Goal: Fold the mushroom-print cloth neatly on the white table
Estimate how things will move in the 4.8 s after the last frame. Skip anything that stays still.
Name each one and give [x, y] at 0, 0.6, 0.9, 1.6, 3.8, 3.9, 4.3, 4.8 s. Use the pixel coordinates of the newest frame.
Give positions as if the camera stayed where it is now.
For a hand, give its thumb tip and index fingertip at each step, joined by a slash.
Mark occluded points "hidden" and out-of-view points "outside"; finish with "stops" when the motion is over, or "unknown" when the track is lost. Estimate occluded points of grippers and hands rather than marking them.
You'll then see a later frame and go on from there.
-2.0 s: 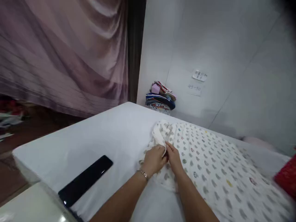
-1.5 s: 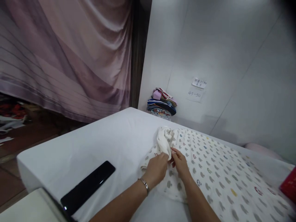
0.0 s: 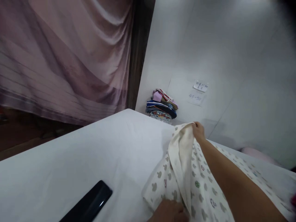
white mushroom-print cloth: [203, 179] [226, 196] [228, 198] [227, 195] [173, 141] [167, 141] [171, 141] [170, 142]
left hand: outside [170, 203]/[175, 202] [155, 198]/[160, 189] [133, 174]/[140, 162] [95, 170]/[97, 169] [95, 170]/[98, 169] [105, 160]/[99, 167] [100, 162]/[97, 166]
right hand: [194, 126]/[191, 126] [220, 166]/[219, 162] [232, 163]/[229, 159] unknown

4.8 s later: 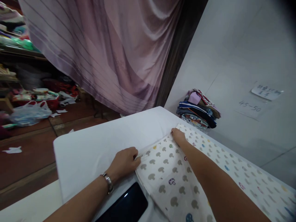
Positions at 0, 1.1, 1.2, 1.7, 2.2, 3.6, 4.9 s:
white mushroom-print cloth: [222, 163] [223, 163] [223, 163] [222, 162] [224, 160] [227, 172] [231, 203]
right hand: [173, 132]/[171, 133] [171, 138]/[169, 139] [171, 138]/[169, 139] [168, 139]/[167, 140] [168, 139]/[165, 138] [164, 138]/[158, 134] [148, 178]/[146, 164]

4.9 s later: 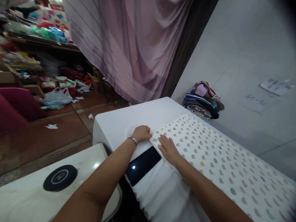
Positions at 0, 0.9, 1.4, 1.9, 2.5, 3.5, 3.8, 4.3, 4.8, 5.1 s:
white mushroom-print cloth: [215, 159] [231, 174] [234, 173] [231, 172] [229, 171] [225, 170] [229, 171] [229, 169] [226, 163] [219, 150]
left hand: [151, 135]/[149, 136] [151, 137]/[150, 134] [153, 145]/[153, 148] [153, 145]/[153, 148] [150, 144]/[150, 146] [149, 138]/[148, 136] [149, 136]/[148, 135] [148, 135]/[146, 136] [156, 134]/[157, 129] [159, 133]/[158, 135]
right hand: [159, 144]/[157, 137] [170, 165]/[167, 163] [169, 162]/[166, 162] [167, 159]/[165, 161] [164, 160]/[163, 160] [164, 160]/[160, 153] [163, 160]/[159, 156] [163, 159]/[159, 157] [175, 148]/[170, 147] [185, 130]/[181, 129]

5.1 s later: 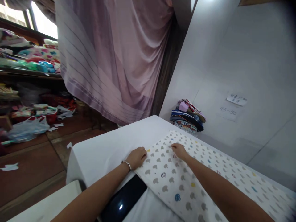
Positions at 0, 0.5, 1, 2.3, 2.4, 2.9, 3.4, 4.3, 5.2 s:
white mushroom-print cloth: [206, 165] [195, 147] [197, 148] [197, 149] [196, 149] [197, 149] [197, 149] [198, 148] [190, 144]
left hand: [146, 156]/[146, 158] [146, 156]/[145, 159] [146, 155]/[145, 159] [146, 156]/[145, 159] [146, 156]/[145, 159] [145, 157]/[143, 158] [146, 158]/[146, 158] [148, 163]/[149, 163] [147, 156]/[147, 155]
right hand: [173, 148]/[169, 148] [168, 133]/[169, 132] [170, 133]/[169, 133] [169, 132]/[170, 132] [168, 131]/[170, 131] [167, 131]/[170, 131] [168, 132]/[171, 132] [172, 133]/[173, 130] unknown

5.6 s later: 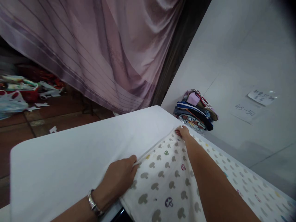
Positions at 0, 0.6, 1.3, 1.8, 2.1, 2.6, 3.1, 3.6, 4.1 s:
right hand: [177, 127]/[179, 126] [174, 130]/[173, 129] [172, 129]/[175, 130] stops

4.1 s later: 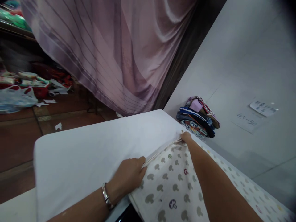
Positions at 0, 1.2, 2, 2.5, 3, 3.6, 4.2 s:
white mushroom-print cloth: [223, 165] [221, 175] [225, 197] outside outside outside outside
left hand: [144, 167]/[141, 169] [138, 164]/[139, 164] [137, 162]/[138, 162] [145, 162]/[140, 161] [127, 181]/[124, 182] [131, 189]/[135, 193] [128, 189]/[132, 191]
right hand: [179, 135]/[181, 134] [169, 135]/[171, 132] [160, 163]/[164, 151] outside outside outside outside

